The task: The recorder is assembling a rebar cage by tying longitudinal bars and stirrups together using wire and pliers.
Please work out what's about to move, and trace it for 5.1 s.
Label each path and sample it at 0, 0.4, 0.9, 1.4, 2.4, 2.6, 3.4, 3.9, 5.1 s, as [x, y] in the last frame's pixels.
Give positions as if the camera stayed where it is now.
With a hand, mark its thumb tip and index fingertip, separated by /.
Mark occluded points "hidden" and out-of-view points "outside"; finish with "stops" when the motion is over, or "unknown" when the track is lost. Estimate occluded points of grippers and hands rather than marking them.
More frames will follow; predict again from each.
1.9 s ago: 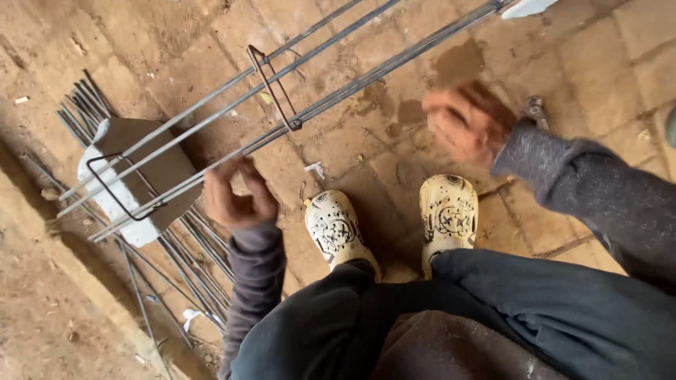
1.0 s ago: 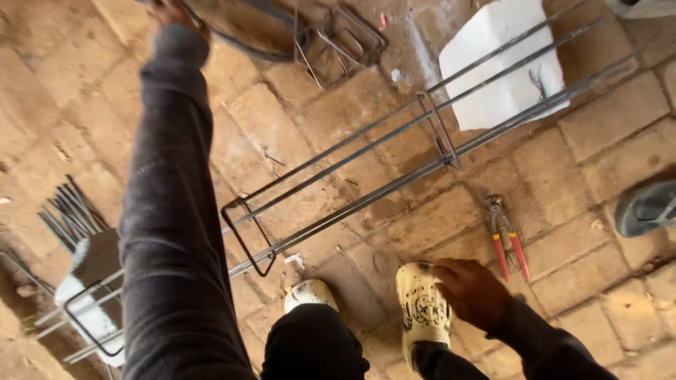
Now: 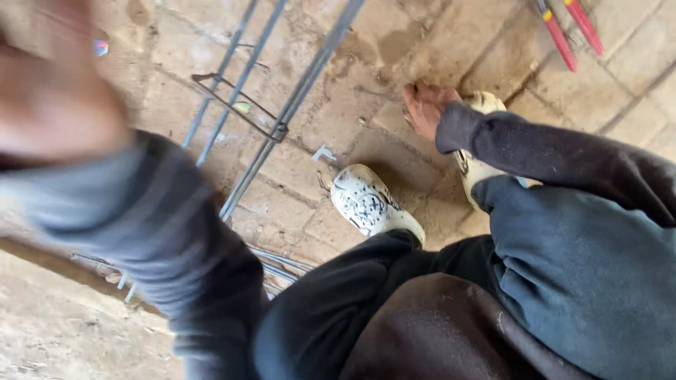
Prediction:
rebar cage with stirrups: [251, 95] [251, 95] [251, 95] [251, 95] [251, 95] [285, 83] [278, 66] [267, 65] [265, 64]
short piece of tie wire: hidden [380, 145] [275, 189] [304, 174] [334, 201] [491, 77] [417, 144] [373, 153] [332, 140]
right hand: [413, 119]/[418, 94] [396, 141]/[395, 134] [381, 138]/[359, 121] [372, 138]/[369, 140] [341, 205]/[335, 196] [494, 90]/[486, 79] [416, 145]/[411, 137] [380, 158]/[376, 148] [322, 124]/[320, 119]

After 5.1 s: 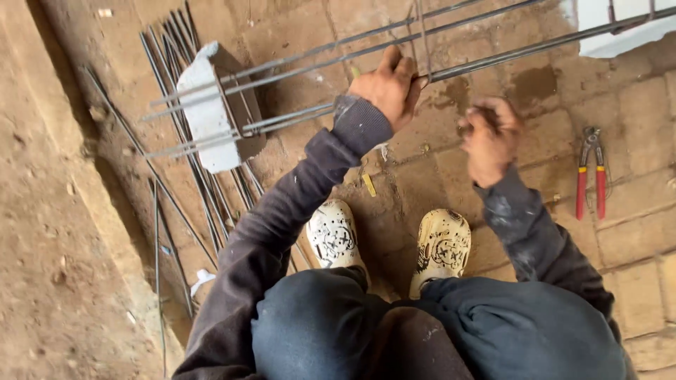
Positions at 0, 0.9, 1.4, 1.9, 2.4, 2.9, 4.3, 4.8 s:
rebar cage with stirrups: [420, 47] [430, 45] [427, 38] [429, 40] [424, 43] [428, 62] [424, 33] [415, 30]
short piece of tie wire: [465, 129] [434, 122] [456, 95] [450, 75] [427, 86] [431, 109] [431, 111] [416, 71]
left hand: [418, 81]/[406, 71] [431, 85]/[414, 67] [427, 78]/[413, 71] [420, 77]/[412, 71] [410, 79]/[404, 70] [433, 63]/[426, 78] [420, 91]/[432, 72] [435, 80]/[437, 67]
right hand: [469, 110]/[472, 105] [444, 43]/[441, 51] [443, 67]/[444, 74] [431, 72]/[434, 76] [436, 69]/[441, 77] [438, 88]/[440, 92] [440, 82]/[436, 83] [439, 87]/[438, 81]

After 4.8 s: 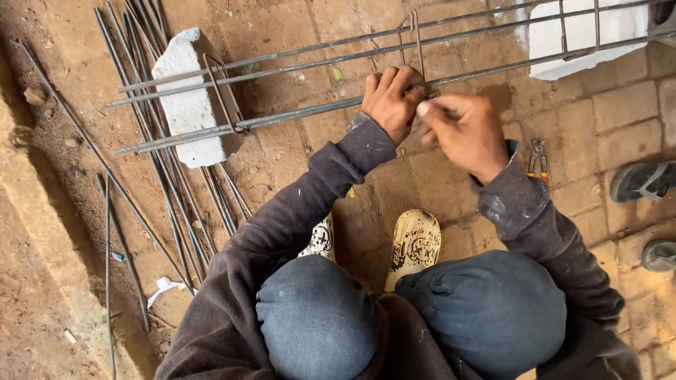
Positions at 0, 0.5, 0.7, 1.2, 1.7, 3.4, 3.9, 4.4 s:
red-handled pliers: [539, 166] [539, 166] [539, 166] [539, 166] [539, 166] [429, 218] [384, 200] [459, 215]
rebar cage with stirrups: [412, 59] [411, 64] [412, 68] [431, 64] [453, 88] [451, 129] stops
short piece of tie wire: [427, 97] [431, 95] [426, 100] [462, 103] [481, 124] [465, 156] stops
left hand: [419, 104]/[421, 93] [409, 107]/[425, 95] [423, 99]/[428, 91] [430, 85]/[430, 84] [429, 92]/[430, 93] [435, 214]/[412, 207] [383, 179]/[387, 182] [430, 236]/[445, 232]
right hand: [427, 111]/[425, 105] [437, 108]/[435, 103] [427, 110]/[430, 108] [444, 114]/[451, 116] [434, 122]/[430, 126] [442, 227]/[430, 230] unknown

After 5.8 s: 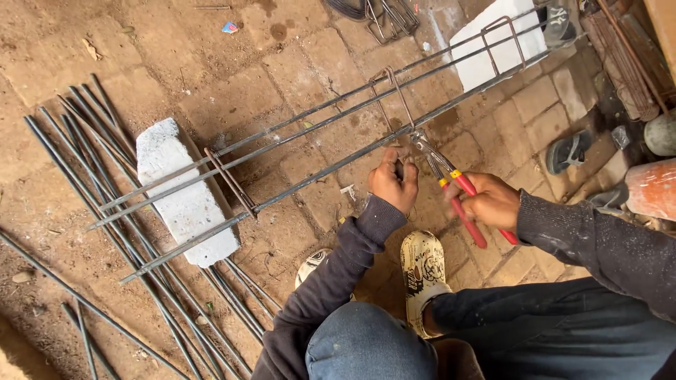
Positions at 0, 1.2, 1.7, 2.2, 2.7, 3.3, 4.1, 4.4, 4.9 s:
red-handled pliers: [452, 182] [486, 141] [472, 175] [471, 186] [461, 204] [464, 222] [429, 213] [447, 184] [447, 184]
rebar cage with stirrups: [386, 106] [388, 123] [382, 135] [404, 128] [405, 124] [397, 145] stops
short piece of tie wire: [409, 130] [427, 146] [428, 149] [430, 152] [431, 147] [434, 164] [440, 192] stops
short piece of tie wire: hidden hidden hidden hidden hidden hidden [326, 253] [364, 210] [342, 263]
left hand: [408, 161]/[407, 151] [425, 127]/[409, 122] [412, 133]/[389, 123] [418, 134]/[405, 136] [421, 136]/[408, 140] [422, 147]/[404, 135] [317, 250]/[323, 245] [357, 215]/[369, 224] [332, 373]/[359, 354]
right hand: [470, 212]/[448, 194] [496, 173]/[489, 149] [490, 201]/[503, 182] [486, 224]/[499, 194] [467, 244]/[472, 230] [481, 242]/[451, 238] [453, 240]/[440, 212] [406, 283]/[373, 226] [313, 179]/[314, 194]

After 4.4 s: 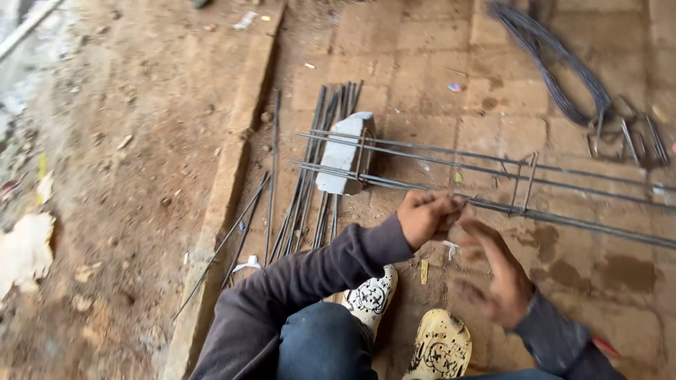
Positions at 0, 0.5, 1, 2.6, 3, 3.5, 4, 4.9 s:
rebar cage with stirrups: [522, 188] [522, 188] [522, 188] [522, 188] [522, 188] [522, 188] [522, 188] [556, 168]
short piece of tie wire: [463, 203] [414, 185] [333, 208] [353, 159] [316, 184] [376, 175] [441, 216] [433, 175]
left hand: [455, 201]/[458, 215] [361, 183]/[378, 193] [298, 186]/[319, 187] [272, 151]/[276, 159] [277, 148]/[283, 147] [348, 156]/[364, 156] [412, 180]/[407, 164] [421, 171]/[414, 143]
right hand: [449, 279]/[461, 225] [444, 147]/[436, 156] [394, 168]/[412, 138] [403, 142]/[401, 152] [358, 211]/[359, 193] [391, 205]/[392, 193] [448, 221]/[450, 212] [441, 185]/[448, 172]

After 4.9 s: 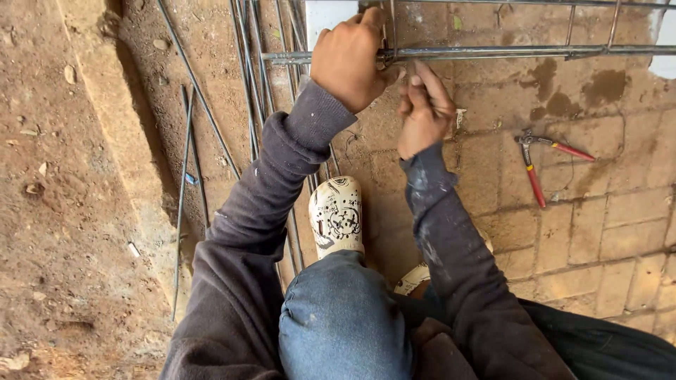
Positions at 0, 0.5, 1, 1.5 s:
rebar cage with stirrups: [549, 27] [567, 3] outside [552, 6]
short piece of tie wire: [402, 70] [402, 57] [403, 41] [385, 53]
left hand: [391, 69]/[375, 30] [399, 21]/outside [403, 75]/[402, 62] [376, 19]/[360, 23]
right hand: [413, 82]/[419, 62] [408, 55]/[405, 51] [415, 42]/[405, 52] [390, 48]/[383, 51]

